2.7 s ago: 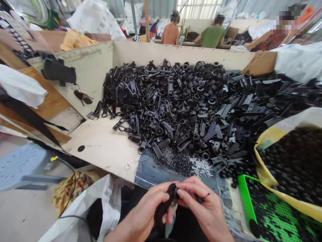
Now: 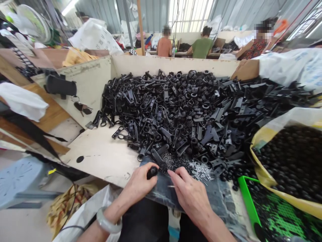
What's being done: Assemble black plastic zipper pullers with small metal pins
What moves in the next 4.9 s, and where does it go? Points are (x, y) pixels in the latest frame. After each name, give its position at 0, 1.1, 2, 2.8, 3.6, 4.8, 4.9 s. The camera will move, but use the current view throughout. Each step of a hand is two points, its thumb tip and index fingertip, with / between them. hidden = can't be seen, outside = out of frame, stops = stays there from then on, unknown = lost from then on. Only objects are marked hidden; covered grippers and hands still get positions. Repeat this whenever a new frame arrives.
black plastic puller with ring end: (152, 173) hidden hidden (147, 185) hidden (165, 207) (165, 210)
thin metal pin tool: (172, 186) (183, 202) hidden (164, 195) (165, 191) (183, 195) (181, 190)
left hand: (154, 177)/(159, 168) (149, 188)/(164, 182) (145, 189)/(161, 179) (142, 190)/(152, 174) (140, 185)/(153, 171) (177, 208)/(174, 199) (177, 211)/(174, 202)
right hand: (177, 179)/(168, 173) (192, 189)/(177, 181) (186, 184)/(180, 183) (171, 183)/(160, 175) (176, 182)/(163, 172) (182, 184)/(178, 187) (180, 183)/(178, 188)

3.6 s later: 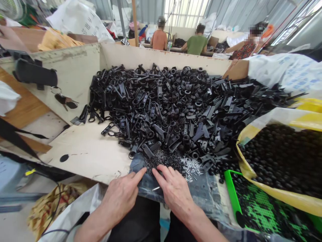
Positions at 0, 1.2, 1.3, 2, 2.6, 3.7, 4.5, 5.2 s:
black plastic puller with ring end: hidden (156, 204) (156, 207) (156, 196) (157, 186) (155, 198) (155, 192) (156, 192)
thin metal pin tool: (156, 188) (174, 191) (172, 186) (197, 192) (200, 191) (197, 194) (195, 197) (193, 200)
left hand: (132, 183)/(145, 169) (168, 204)/(165, 196) (168, 208)/(165, 198) (161, 189)/(167, 194) (172, 183)/(171, 192) (158, 194)/(162, 198) (168, 187)/(167, 196) (174, 191)/(170, 198)
right hand: (167, 179)/(155, 169) (173, 181)/(170, 184) (172, 179)/(169, 184) (178, 192)/(177, 193) (179, 186)/(176, 186) (186, 190)/(182, 193) (175, 190)/(170, 193) (174, 192)/(173, 194)

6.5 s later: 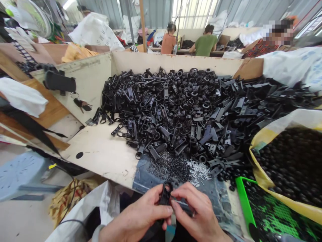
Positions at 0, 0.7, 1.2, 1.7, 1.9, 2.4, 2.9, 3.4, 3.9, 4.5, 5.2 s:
black plastic puller with ring end: (163, 202) (165, 195) (162, 192) (164, 192) (163, 192) (164, 193) (164, 193) (163, 192) (164, 193) (164, 192) (162, 196)
left hand: (176, 214)/(175, 201) (174, 208)/(175, 195) (170, 198)/(171, 199) (171, 196)/(174, 192) (170, 195)/(173, 192) (170, 194)/(172, 190) (170, 195)/(172, 191) (168, 195)/(172, 191) stops
right hand: (176, 198)/(172, 198) (175, 197)/(170, 196) (174, 202)/(166, 195) (185, 199)/(181, 190) (200, 198)/(195, 195) (184, 205)/(171, 195) (184, 208)/(170, 196) (186, 208)/(172, 195) (186, 207)/(173, 193) (174, 209)/(169, 193) (180, 212)/(166, 196)

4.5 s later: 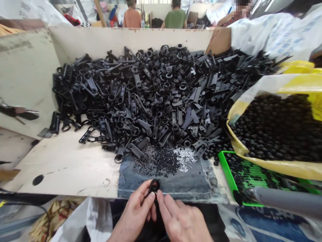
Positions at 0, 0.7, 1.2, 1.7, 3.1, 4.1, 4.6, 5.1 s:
black plastic puller with ring end: (153, 192) (151, 198) (140, 194) (145, 185) (151, 175) (152, 200) (148, 199) (152, 200)
left hand: (158, 190)/(159, 184) (157, 193)/(160, 186) (152, 183)/(151, 180) (152, 175)/(152, 168) (153, 174)/(157, 166) (157, 204)/(163, 193) (155, 201)/(160, 189) (158, 206)/(162, 190)
right hand: (166, 205)/(158, 191) (172, 206)/(157, 194) (196, 168)/(191, 165) (211, 153)/(200, 150) (161, 191)/(156, 175) (152, 201)/(151, 195) (145, 199)/(145, 193) (153, 200)/(148, 191)

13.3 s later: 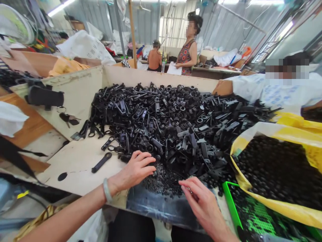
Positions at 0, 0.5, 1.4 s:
thin metal pin tool: (190, 192) (174, 146) hidden
black plastic puller with ring end: hidden (150, 142) (160, 183)
left hand: (152, 170)/(156, 171) (148, 145)/(146, 147) (159, 176)/(167, 176)
right hand: (185, 187)/(178, 186) (174, 148)/(171, 145) unknown

